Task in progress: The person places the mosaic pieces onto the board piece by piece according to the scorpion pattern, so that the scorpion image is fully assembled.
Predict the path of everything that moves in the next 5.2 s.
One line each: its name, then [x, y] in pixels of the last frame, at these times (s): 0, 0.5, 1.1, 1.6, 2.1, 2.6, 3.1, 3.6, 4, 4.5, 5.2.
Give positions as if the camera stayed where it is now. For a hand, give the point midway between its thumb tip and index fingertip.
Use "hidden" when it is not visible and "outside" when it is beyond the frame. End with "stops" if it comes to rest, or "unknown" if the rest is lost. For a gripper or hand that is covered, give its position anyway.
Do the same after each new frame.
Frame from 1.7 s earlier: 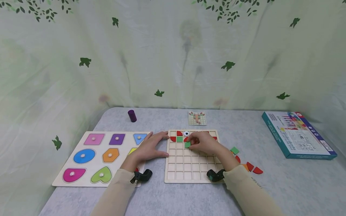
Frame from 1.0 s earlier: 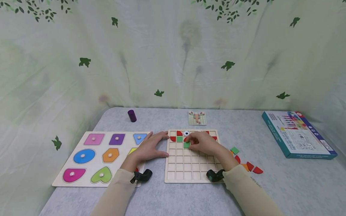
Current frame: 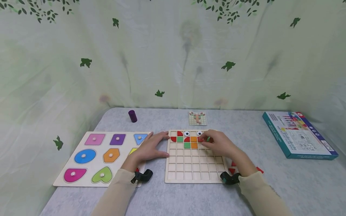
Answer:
green square tile: [235, 151] [235, 151] [235, 151] [235, 151] [235, 149] [233, 147] [232, 144] [230, 141] [224, 139] [214, 139] [205, 142]
right hand: [195, 143] [208, 141] [220, 142] [226, 148] [226, 149] [226, 148] [225, 144] [223, 140] [218, 139] [208, 140] [198, 144]

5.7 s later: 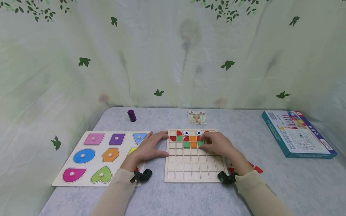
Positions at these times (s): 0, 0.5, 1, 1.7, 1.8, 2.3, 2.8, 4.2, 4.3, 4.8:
right hand: [195, 145] [195, 146] [197, 145] [210, 143] [213, 143] [223, 147] [227, 155] stops

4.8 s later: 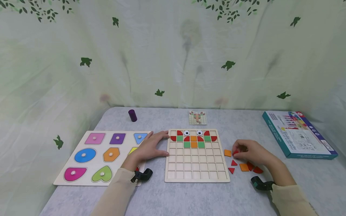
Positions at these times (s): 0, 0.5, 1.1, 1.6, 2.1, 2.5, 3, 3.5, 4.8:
red quarter-circle tile: [236, 152] [229, 147] [215, 148] [205, 150] [203, 150] stops
right hand: [227, 154] [222, 148] [208, 148] [199, 149] [197, 150] [196, 150] [196, 151] [199, 148] [233, 152]

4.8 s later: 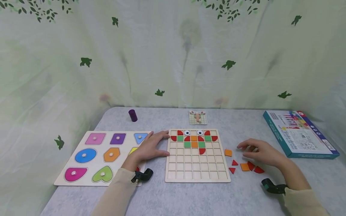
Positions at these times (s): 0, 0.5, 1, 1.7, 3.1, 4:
red quarter-circle tile: [251, 166] [251, 166] [250, 165] [250, 162] [220, 145] [198, 147]
right hand: [234, 151] [240, 158] [242, 162] [243, 160] [213, 143] [190, 144]

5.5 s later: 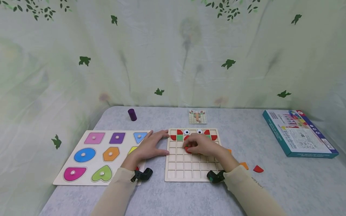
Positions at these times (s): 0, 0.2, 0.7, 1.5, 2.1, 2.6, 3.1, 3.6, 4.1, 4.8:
orange square tile: [229, 151] [229, 151] [229, 151] [229, 151] [229, 151] [229, 151] [227, 152] [228, 150] [227, 148] [217, 146]
right hand: [180, 149] [180, 149] [181, 148] [193, 145] [210, 143] [218, 146] [220, 151] [221, 150] [221, 149] [211, 147]

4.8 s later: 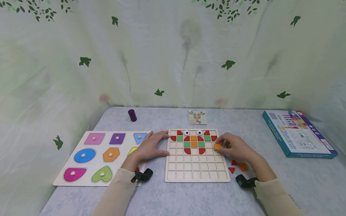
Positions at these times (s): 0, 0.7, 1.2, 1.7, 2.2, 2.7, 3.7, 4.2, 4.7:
orange square tile: [217, 146] [204, 150] [196, 151] stops
right hand: [211, 147] [198, 151] [191, 152] [190, 152] [190, 152] [190, 151] [209, 149] [220, 151] [230, 157]

